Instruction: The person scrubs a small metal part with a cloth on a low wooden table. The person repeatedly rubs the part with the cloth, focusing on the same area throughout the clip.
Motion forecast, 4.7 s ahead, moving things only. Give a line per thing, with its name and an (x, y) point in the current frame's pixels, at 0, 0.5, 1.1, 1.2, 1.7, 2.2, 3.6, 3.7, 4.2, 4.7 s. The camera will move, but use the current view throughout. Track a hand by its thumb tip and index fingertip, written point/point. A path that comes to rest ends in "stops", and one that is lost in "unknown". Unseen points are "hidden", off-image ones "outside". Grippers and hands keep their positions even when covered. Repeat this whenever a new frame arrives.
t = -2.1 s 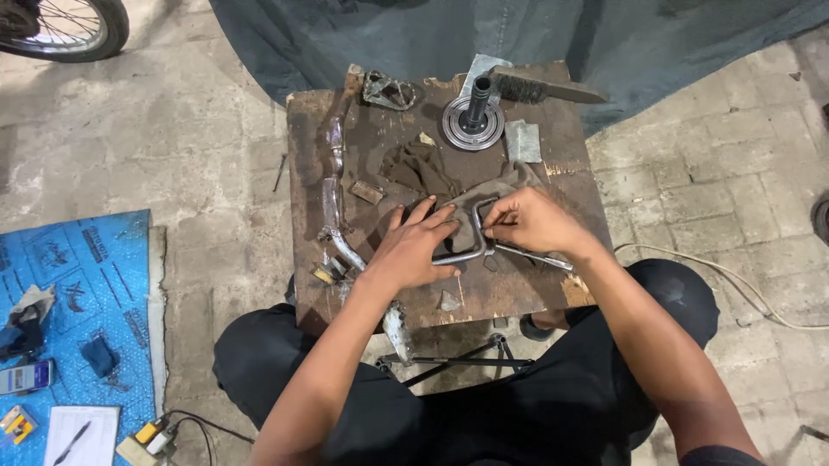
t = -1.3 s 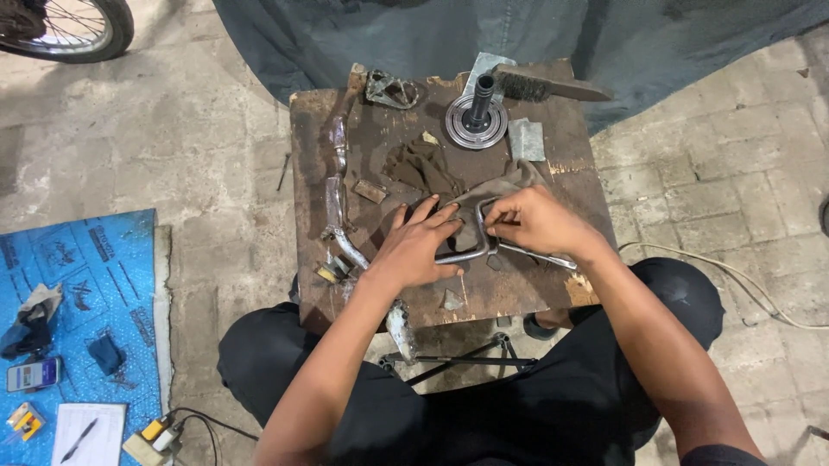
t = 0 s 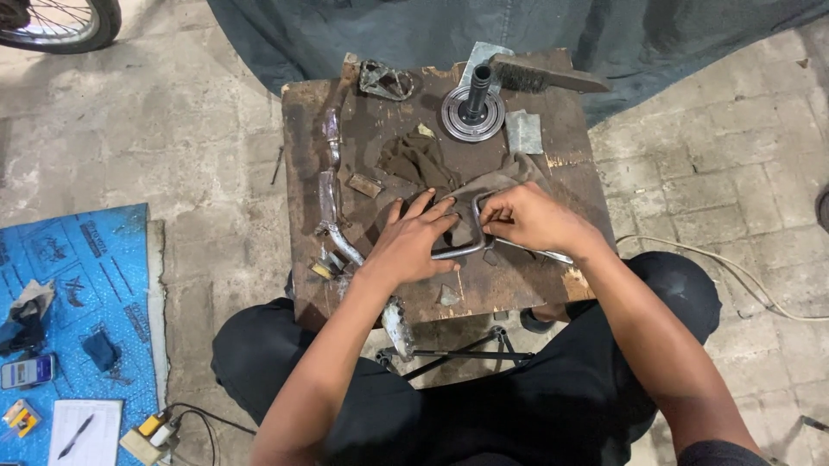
small abrasive scrap: (483, 225) (477, 203) (482, 220) (480, 215) (482, 211) (479, 216) (477, 196) (476, 197) (481, 227) (481, 201)
right hand: (486, 228)/(477, 226) (481, 202)/(474, 199) (483, 224)/(476, 219) (484, 217)/(474, 215) (486, 218)/(482, 213) (483, 222)/(477, 221) (482, 198)/(475, 195) (481, 198)/(474, 194) (484, 234)/(481, 229) (484, 205)/(480, 200)

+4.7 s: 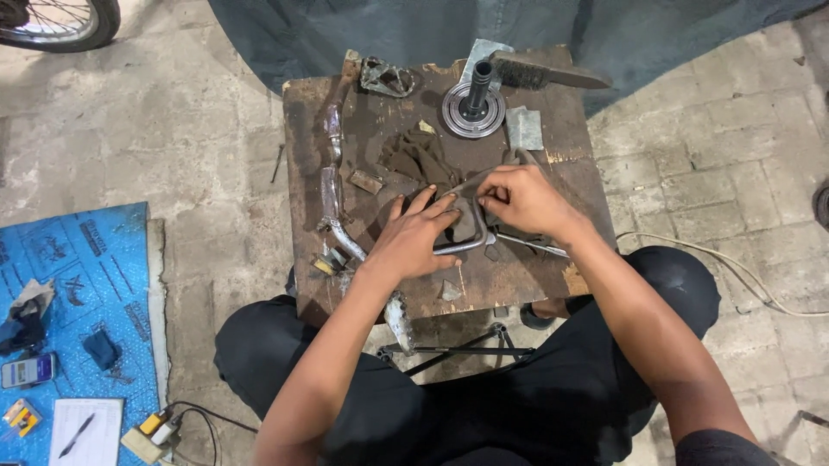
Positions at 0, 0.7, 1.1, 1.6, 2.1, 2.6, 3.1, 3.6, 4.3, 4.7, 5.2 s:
small abrasive scrap: (479, 198) (479, 218) (477, 195) (480, 225) (479, 196) (481, 222) (477, 198) (484, 225) (478, 197) (484, 227) (481, 199)
right hand: (483, 202)/(479, 197) (482, 226)/(477, 222) (483, 199)/(477, 191) (488, 232)/(483, 229) (485, 199)/(482, 196) (485, 229)/(483, 224) (482, 204)/(480, 198) (492, 232)/(488, 228) (483, 199)/(480, 195) (491, 234)/(488, 231) (486, 201)/(482, 198)

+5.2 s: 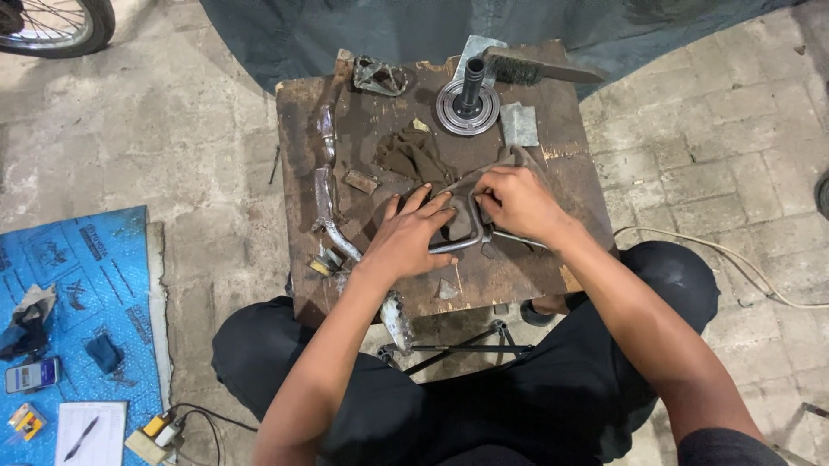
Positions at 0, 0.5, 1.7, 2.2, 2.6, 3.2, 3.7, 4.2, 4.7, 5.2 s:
small abrasive scrap: (477, 195) (480, 216) (482, 221) (476, 203) (477, 195) (481, 221) (478, 198) (481, 222) (476, 196) (484, 232)
right hand: (482, 198)/(478, 195) (487, 227)/(482, 221) (488, 231)/(485, 224) (481, 210)/(475, 207) (481, 200)/(477, 195) (488, 226)/(482, 222) (482, 203)/(475, 192) (486, 230)/(480, 228) (482, 198)/(473, 193) (491, 232)/(484, 234)

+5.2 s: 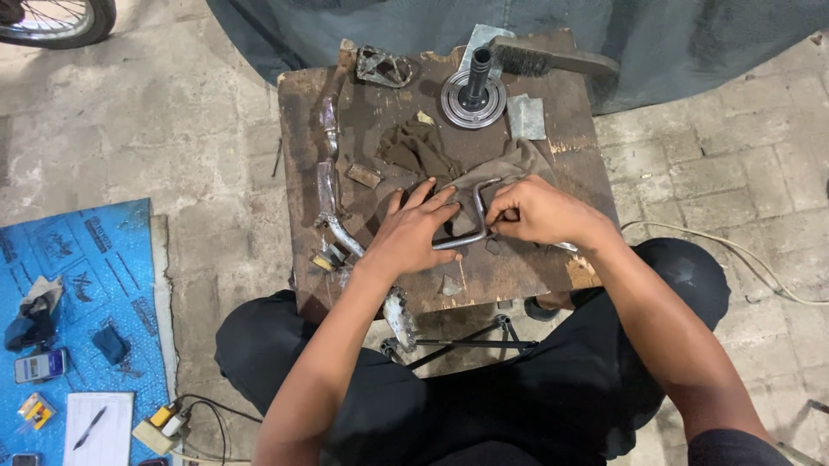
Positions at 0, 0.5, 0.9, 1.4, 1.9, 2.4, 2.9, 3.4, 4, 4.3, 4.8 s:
small abrasive scrap: (490, 228) (482, 193) (481, 193) (484, 207) (480, 192) (485, 233) (477, 185) (479, 187) (488, 219) (481, 190) (489, 218)
right hand: (497, 228)/(489, 230) (485, 193)/(476, 191) (486, 199)/(479, 190) (490, 212)/(480, 209) (482, 196)/(477, 194) (491, 232)/(483, 236) (480, 188)/(474, 182) (485, 193)/(477, 184) (495, 225)/(487, 222) (486, 192)/(479, 189) (495, 222)/(488, 221)

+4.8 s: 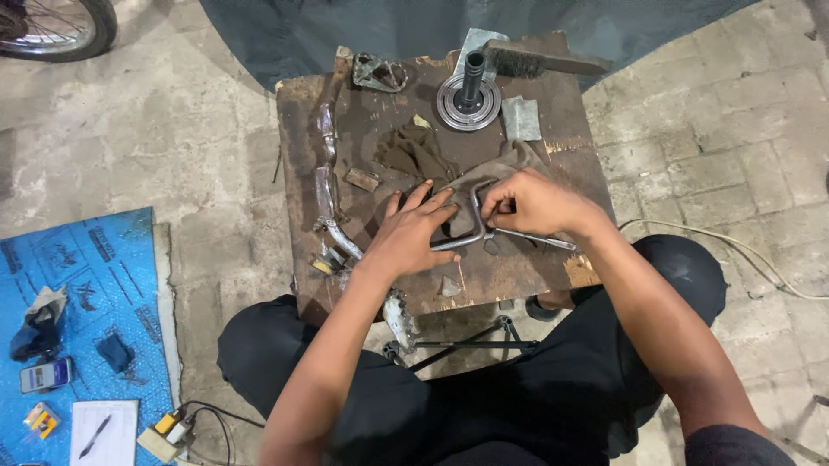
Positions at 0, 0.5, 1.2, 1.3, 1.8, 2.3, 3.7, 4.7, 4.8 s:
small abrasive scrap: (486, 220) (482, 210) (490, 186) (489, 185) (495, 177) (491, 186) (485, 180) (473, 184) (475, 184)
left hand: (453, 259)/(453, 211) (451, 259)/(452, 209) (451, 260)/(453, 211) (451, 259)/(453, 211) (451, 260)/(453, 211) (441, 259)/(447, 241) stops
right hand: (492, 223)/(485, 223) (489, 219)/(481, 216) (492, 193)/(489, 184) (492, 191)/(488, 183) (500, 181)/(491, 171) (496, 191)/(492, 185) (490, 184)/(486, 176) (477, 186)/(472, 180) (479, 186)/(473, 182)

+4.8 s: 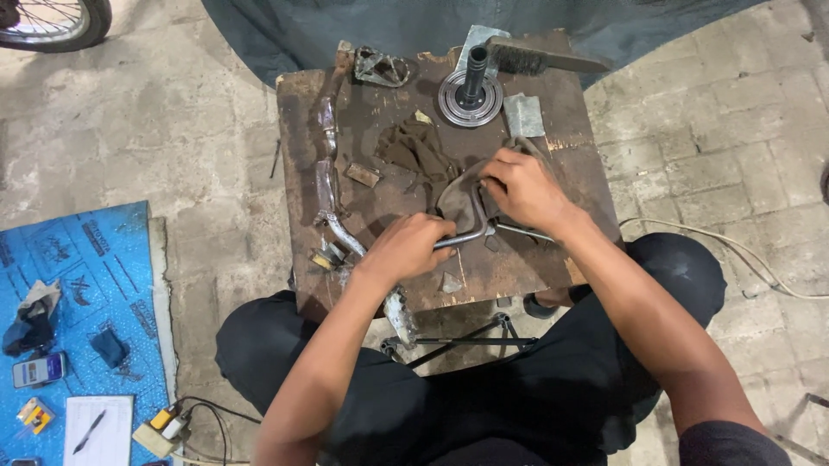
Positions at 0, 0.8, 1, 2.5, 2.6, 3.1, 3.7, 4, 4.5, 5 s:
small abrasive scrap: (482, 179) (476, 194) (472, 188) (489, 217) (488, 213) (483, 191) (486, 206) (485, 194) (478, 197) (478, 208)
right hand: (486, 180)/(480, 177) (478, 198)/(475, 198) (476, 189)/(471, 190) (496, 220)/(489, 221) (493, 216)/(487, 220) (486, 192)/(481, 191) (487, 212)/(482, 208) (485, 194)/(480, 189) (481, 200)/(476, 196) (485, 213)/(477, 210)

